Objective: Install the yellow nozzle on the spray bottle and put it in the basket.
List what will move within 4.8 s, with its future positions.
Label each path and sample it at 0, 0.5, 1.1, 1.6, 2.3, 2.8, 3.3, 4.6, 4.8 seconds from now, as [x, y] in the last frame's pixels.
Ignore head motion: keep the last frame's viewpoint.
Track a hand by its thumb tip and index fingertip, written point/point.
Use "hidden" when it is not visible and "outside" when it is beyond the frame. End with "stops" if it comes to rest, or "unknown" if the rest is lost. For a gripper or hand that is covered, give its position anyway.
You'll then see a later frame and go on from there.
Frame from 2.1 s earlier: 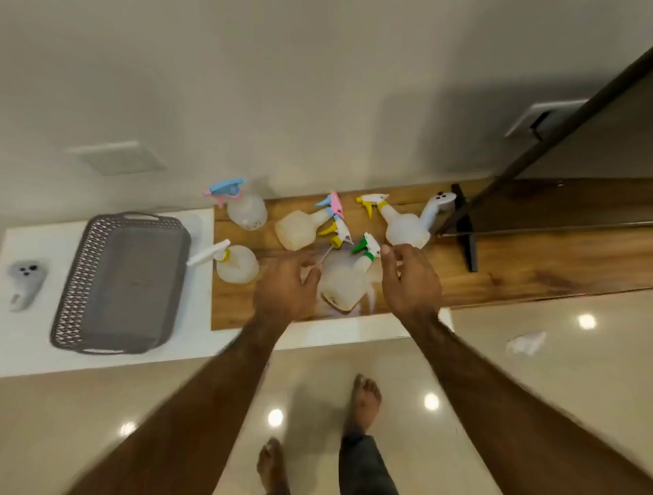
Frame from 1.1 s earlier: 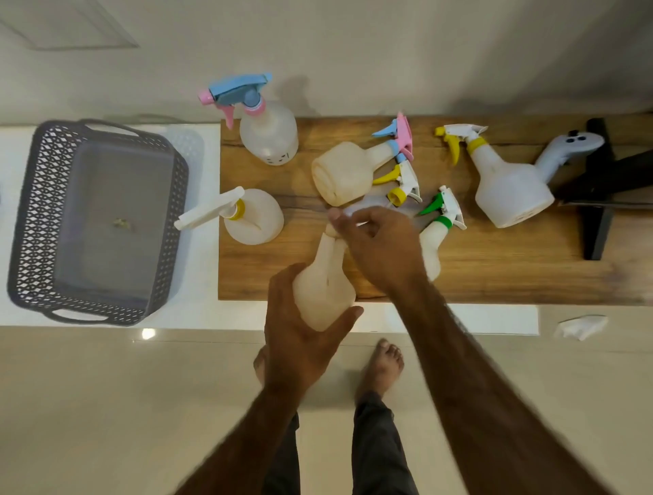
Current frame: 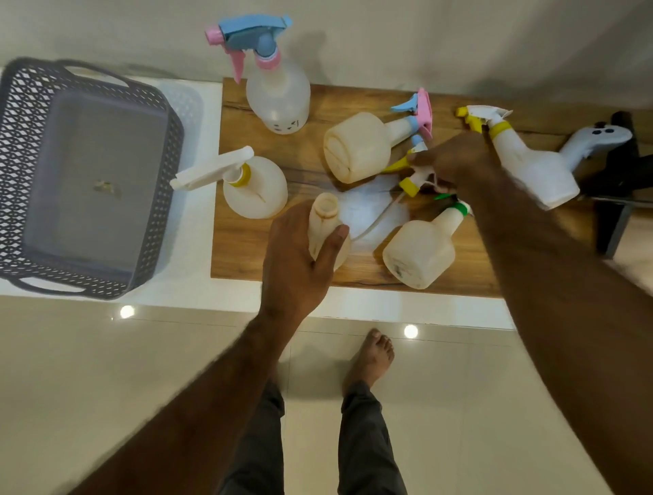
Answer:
cream translucent bottle body: [328, 235] hidden hidden hidden [377, 218] [381, 227] [373, 220] [357, 211] [354, 211]
yellow-trigger spray nozzle with blue tip: [418, 166] hidden hidden hidden [554, 98] [545, 137] [534, 158] [438, 215] [439, 211]

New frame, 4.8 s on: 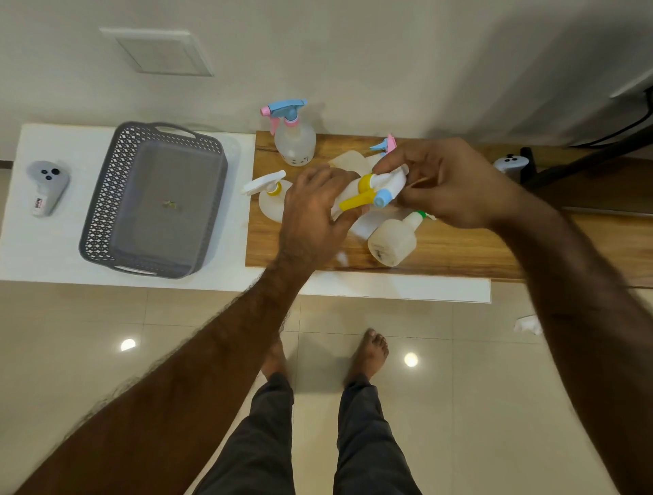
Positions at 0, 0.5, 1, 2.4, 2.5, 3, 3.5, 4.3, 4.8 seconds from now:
cream translucent bottle body: [345, 200] [341, 198] [349, 205] [344, 206] [345, 204] [312, 201] [178, 206] [138, 163] [143, 158]
yellow-trigger spray nozzle with blue tip: [380, 188] [379, 157] [397, 200] [370, 162] [372, 158] [322, 147] [90, 149] [96, 127] [111, 125]
left hand: [363, 202]/[349, 180] [358, 200]/[344, 177] [364, 207]/[351, 183] [360, 205]/[344, 182] [358, 202]/[343, 181] [311, 194]/[286, 179] [169, 198]/[149, 182] [124, 162]/[120, 149] [137, 158]/[117, 140]
right hand: [385, 190]/[381, 178] [375, 201]/[363, 138] [373, 136]/[412, 183] [354, 173]/[373, 181] [356, 162]/[370, 180] [288, 161]/[315, 161] [116, 188]/[138, 174] [107, 153]/[115, 142] [145, 168]/[137, 156]

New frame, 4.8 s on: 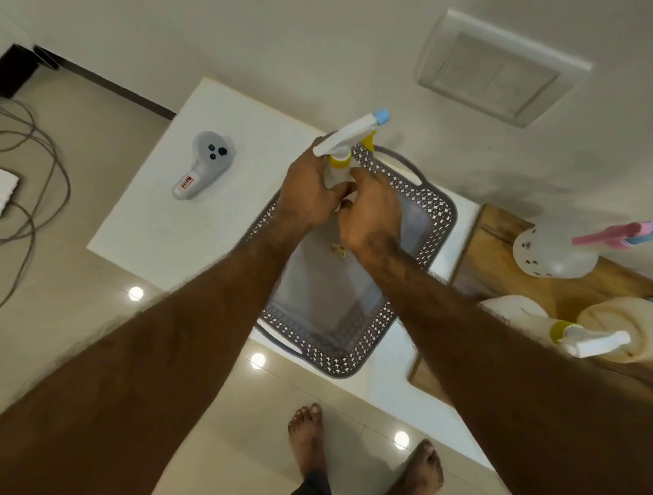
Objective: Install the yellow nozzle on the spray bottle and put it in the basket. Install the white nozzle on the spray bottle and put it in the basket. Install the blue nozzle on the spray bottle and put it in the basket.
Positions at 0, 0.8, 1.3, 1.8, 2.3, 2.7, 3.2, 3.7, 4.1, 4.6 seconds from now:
spray bottle with white nozzle: [533, 322] [533, 322] [533, 322] [533, 322] [547, 331] [470, 233] [400, 222] [402, 209] stops
left hand: [344, 185]/[329, 151] [351, 176]/[326, 162] [361, 225]/[321, 204] [538, 374]/[550, 318] [569, 347]/[548, 299] [502, 242]/[458, 217] [404, 224]/[389, 206] [405, 214]/[384, 190] [458, 260]/[438, 250] [572, 297]/[559, 250]
right hand: [353, 204]/[347, 183] [338, 220]/[342, 186] [413, 275]/[422, 254] [521, 377]/[554, 376] [509, 347]/[557, 325] [464, 264]/[497, 216] [406, 237]/[404, 217] [405, 226]/[415, 195] [467, 249]/[473, 227] [611, 288]/[630, 271]

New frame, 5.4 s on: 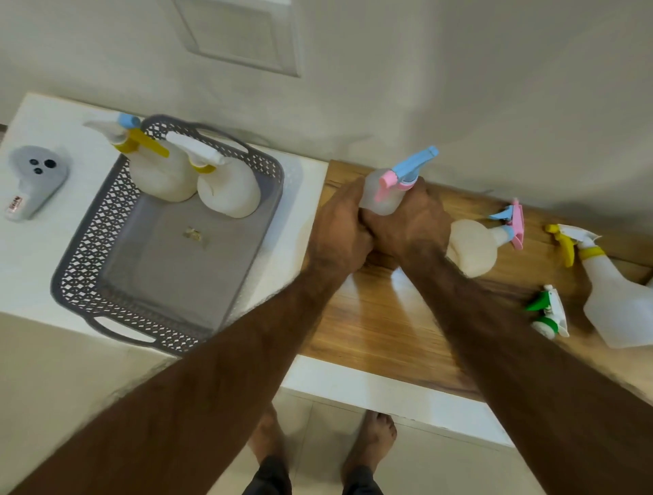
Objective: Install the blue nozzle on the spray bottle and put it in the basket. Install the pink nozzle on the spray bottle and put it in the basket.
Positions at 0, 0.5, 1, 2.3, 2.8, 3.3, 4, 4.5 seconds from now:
spray bottle with blue nozzle and pink trigger: [384, 193] [380, 191] [284, 210] [153, 212] [148, 206] stops
spray bottle with pink nozzle and blue trigger: [476, 245] [476, 245] [476, 245] [476, 245] [476, 245] [476, 245] [457, 245] [451, 238]
left hand: [371, 223]/[375, 187] [363, 237]/[356, 191] [287, 257]/[235, 192] [153, 236]/[113, 214] unknown
right hand: [364, 193]/[396, 186] [355, 208]/[399, 182] [229, 266]/[255, 202] [129, 239]/[143, 197] [137, 234]/[149, 204] [241, 233]/[251, 221] [506, 250]/[506, 262] [491, 239]/[472, 260]

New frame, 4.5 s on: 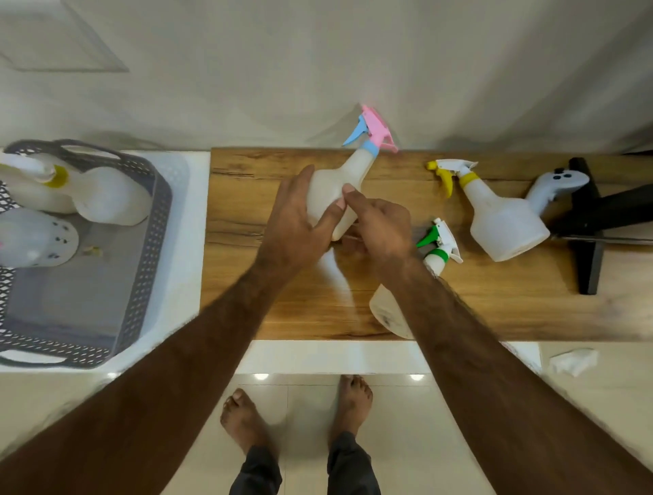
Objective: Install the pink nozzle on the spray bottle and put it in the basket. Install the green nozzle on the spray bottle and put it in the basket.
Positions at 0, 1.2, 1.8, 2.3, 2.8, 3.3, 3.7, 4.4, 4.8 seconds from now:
spray bottle with pink nozzle and blue trigger: [335, 196] [87, 246] [95, 244] stops
spray bottle with green-trigger nozzle: [404, 301] [404, 301] [404, 301] [404, 301] [404, 301] [422, 295] [361, 282] outside outside
left hand: [341, 198]/[309, 162] [81, 263]/[51, 252] [91, 255]/[66, 259] [137, 269]/[119, 276] [401, 257]/[386, 260] [436, 253]/[408, 267] [344, 263]/[350, 256] outside outside
right hand: [343, 186]/[342, 211] [93, 275]/[66, 221] [96, 262]/[98, 229] [186, 262]/[195, 233] [430, 244]/[449, 239] [430, 262]/[437, 287] [362, 298]/[364, 253] outside outside

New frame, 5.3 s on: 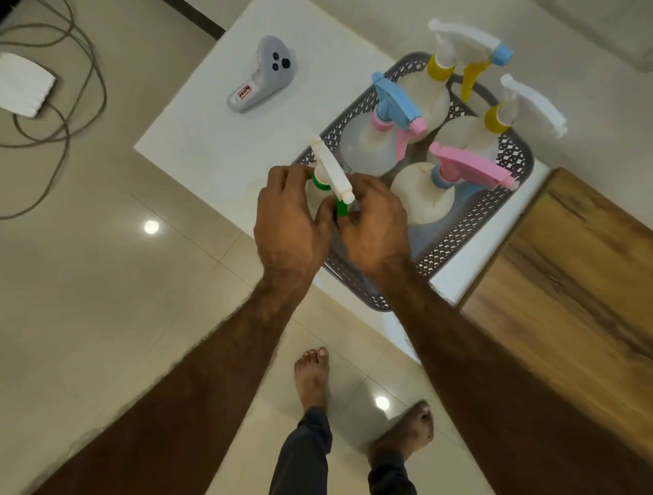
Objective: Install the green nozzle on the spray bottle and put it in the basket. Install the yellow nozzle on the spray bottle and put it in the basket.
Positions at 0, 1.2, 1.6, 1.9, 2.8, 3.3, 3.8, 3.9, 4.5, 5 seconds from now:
white spray bottle with yellow-tipped nozzle: outside outside outside outside outside [425, 255] [383, 248] stops
left hand: [331, 201]/[311, 175] outside outside outside outside [459, 300]/[415, 230] [391, 266]/[373, 223] [394, 265]/[374, 220] [381, 263]/[362, 229] [312, 237]/[284, 233]
right hand: [339, 208]/[340, 180] outside outside outside outside [422, 297]/[460, 232] [388, 274]/[407, 229] [388, 278]/[409, 232] [409, 273]/[417, 247] [531, 155]/[535, 149]

